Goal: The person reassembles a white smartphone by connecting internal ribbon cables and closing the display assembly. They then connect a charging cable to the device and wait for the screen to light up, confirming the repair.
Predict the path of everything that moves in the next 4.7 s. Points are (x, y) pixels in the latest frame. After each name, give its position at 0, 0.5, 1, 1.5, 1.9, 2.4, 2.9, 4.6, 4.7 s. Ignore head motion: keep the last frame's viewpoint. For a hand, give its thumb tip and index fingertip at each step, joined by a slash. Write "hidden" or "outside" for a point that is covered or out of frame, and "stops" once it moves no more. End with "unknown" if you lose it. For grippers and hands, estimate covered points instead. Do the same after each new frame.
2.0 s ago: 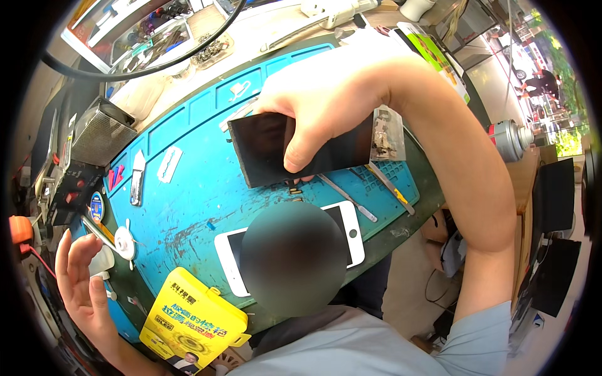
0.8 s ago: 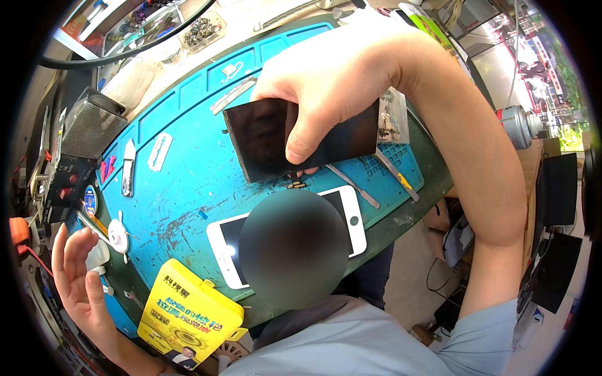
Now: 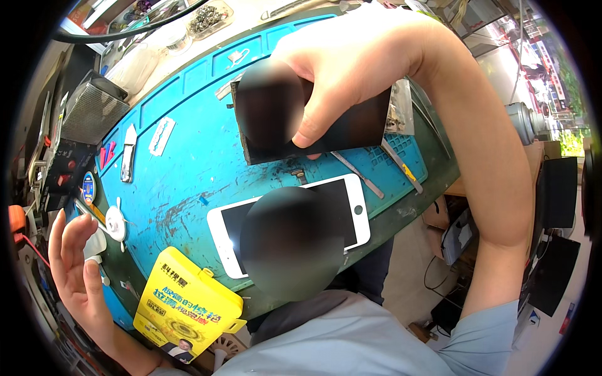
black display panel: (312, 118) (290, 128) (317, 217) (312, 234) (320, 168) (335, 134) (331, 134) (298, 138) (298, 137)
left hand: (90, 260)/(63, 212) (192, 266)/(199, 237) (232, 301)/(246, 255) (243, 310)/(244, 260) (247, 243)/(253, 201) (231, 190)/(235, 151) (120, 278)/(105, 223) (99, 266)/(74, 217) (99, 266)/(74, 217)
right hand: (329, 152)/(290, 130) (273, 193)/(227, 117) (308, 261)/(246, 173) (299, 281)/(256, 197) (301, 214)/(272, 151) (315, 164)/(283, 123) (330, 169)/(291, 152) (322, 142)/(293, 129) (321, 141)/(292, 128)

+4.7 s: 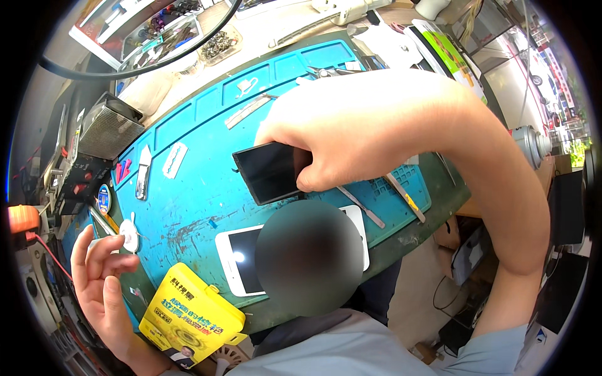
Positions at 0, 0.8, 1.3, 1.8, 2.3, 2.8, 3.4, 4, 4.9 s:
black display panel: (303, 167) (303, 167) (305, 160) (350, 198) (277, 360) (133, 338) (103, 320) stops
yellow plastic box: (191, 316) (191, 316) (191, 316) (191, 316) (191, 316) (191, 316) (181, 323) (163, 309) (162, 321)
open phone body with battery: hidden hidden hidden hidden hidden hidden hidden (169, 333) (178, 303)
left hand: (111, 273)/(89, 225) (116, 274)/(93, 224) (122, 278)/(98, 225) (122, 324)/(90, 280) outside/(220, 354) (138, 355)/(127, 336) (103, 314)/(91, 305) (115, 327)/(97, 316) (116, 326)/(96, 317)
right hand: (323, 173)/(298, 158) (309, 170)/(301, 156) (310, 169)/(291, 143) (320, 242)/(300, 176) outside/(229, 341) (171, 368)/(145, 330) (234, 327)/(188, 312) (189, 321)/(183, 319) (184, 289)/(189, 265)

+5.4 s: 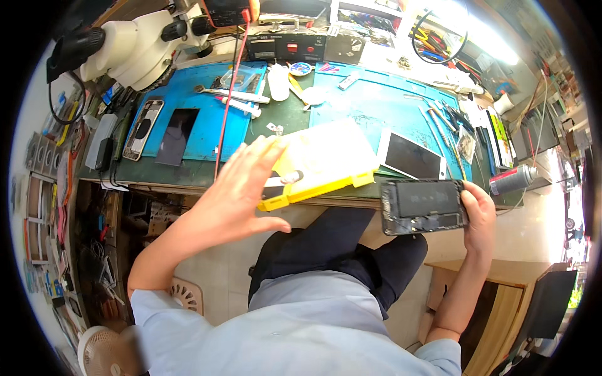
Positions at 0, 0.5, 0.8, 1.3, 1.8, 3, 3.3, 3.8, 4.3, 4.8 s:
white phone screen assembly: (412, 157) (412, 157) (412, 157) hidden hidden (413, 157) (418, 139) stops
yellow plastic box: (315, 164) (285, 157) (208, 163) (125, 135) (134, 132) (138, 129) stops
open phone body with battery: (423, 207) (431, 188) (420, 181) (386, 153) (391, 149) (331, 158) (345, 160) (349, 166) stops
black ribbon cable: hidden hidden hidden hidden hidden hidden hidden (363, 171) (366, 166) (377, 168)
left hand: (283, 215)/(284, 141) (263, 213)/(251, 134) (200, 219)/(163, 153) (125, 153)/(107, 138) (122, 139)/(109, 132) (288, 165)/(306, 154) (328, 192)/(325, 164) (337, 214)/(335, 159) (330, 216)/(343, 176) (333, 216)/(346, 173)
right hand: (464, 190)/(455, 180) (472, 183)/(462, 173) (463, 176)/(454, 166) (431, 157)/(423, 146) (438, 160)/(430, 150) (408, 174)/(419, 140) (406, 143)/(426, 123) (370, 167)/(371, 161) (369, 165)/(366, 150) (379, 175)/(378, 149)

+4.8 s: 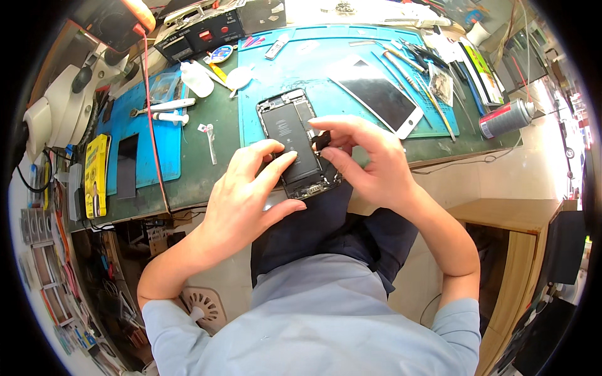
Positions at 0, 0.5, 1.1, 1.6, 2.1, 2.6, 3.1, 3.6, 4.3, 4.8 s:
white phone screen assembly: (378, 96) (378, 96) (378, 96) (376, 101) (422, 68) (367, 48) (312, 39) (332, 49) (334, 69) (336, 64)
open phone body with battery: (298, 145) (296, 135) (296, 135) (296, 135) (307, 137) (341, 118) (343, 125) stops
black ribbon cable: (321, 142) (292, 164) (88, 188) hidden hidden hidden hidden hidden hidden hidden
left hand: (291, 206)/(290, 156) (262, 188)/(261, 173) (86, 190)/(83, 187) (205, 159)/(224, 135) (271, 139)/(325, 107) (335, 120)/(329, 72) (315, 66)/(315, 64) (331, 88)/(332, 83) (333, 128)/(340, 102) (331, 116)/(341, 100)
right hand: (328, 149)/(315, 119) (303, 153)/(299, 118) (387, 101)/(391, 71) (381, 123)/(394, 84) (456, 83)/(416, 73) (392, 61)/(376, 52) (338, 62)/(347, 29) (359, 77)/(368, 33) (360, 92)/(362, 54) (360, 86)/(365, 47)

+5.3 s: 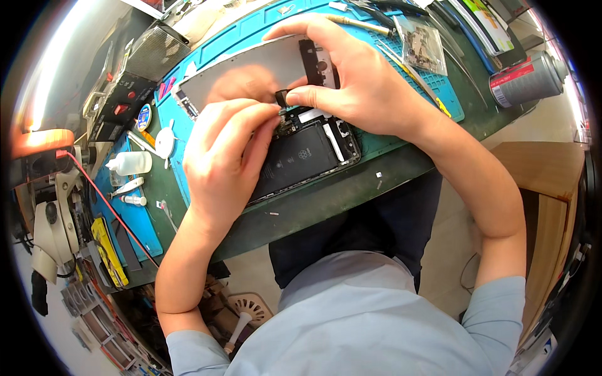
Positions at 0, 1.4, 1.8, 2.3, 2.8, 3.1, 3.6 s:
left hand: (271, 121)/(273, 108) (263, 138)/(261, 116) (263, 139)/(262, 115) (262, 146)/(262, 108) (264, 147)/(264, 99) (260, 146)/(259, 99) (258, 147)/(256, 102)

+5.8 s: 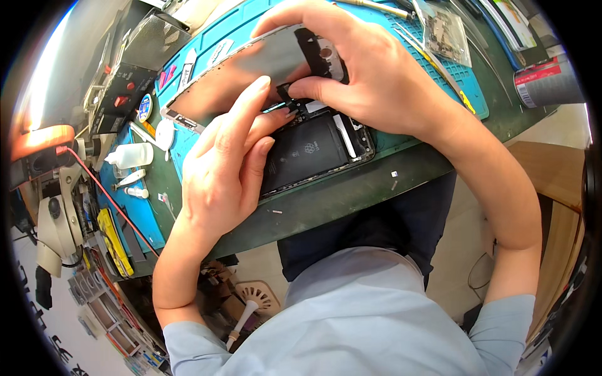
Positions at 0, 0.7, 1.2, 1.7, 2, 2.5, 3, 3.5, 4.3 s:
white phone screen assembly: (252, 75) (249, 74) (246, 76) (252, 85) (253, 84) (255, 79) (256, 79) (261, 81) (263, 86)
left hand: (263, 135)/(261, 79) (267, 135)/(273, 79) (251, 133)/(242, 81) (214, 121)/(200, 82) (209, 115)/(211, 90) (212, 113)/(216, 89) (215, 111)/(218, 91) (213, 114)/(215, 97) (215, 119)/(216, 98)
right hand: (307, 88)/(262, 24) (306, 84)/(263, 20) (305, 82)/(266, 25) (311, 87)/(274, 30) (344, 78)/(296, 41) (327, 121)/(301, 111) (325, 116)/(290, 101) (331, 120)/(294, 100) (334, 125)/(296, 110)

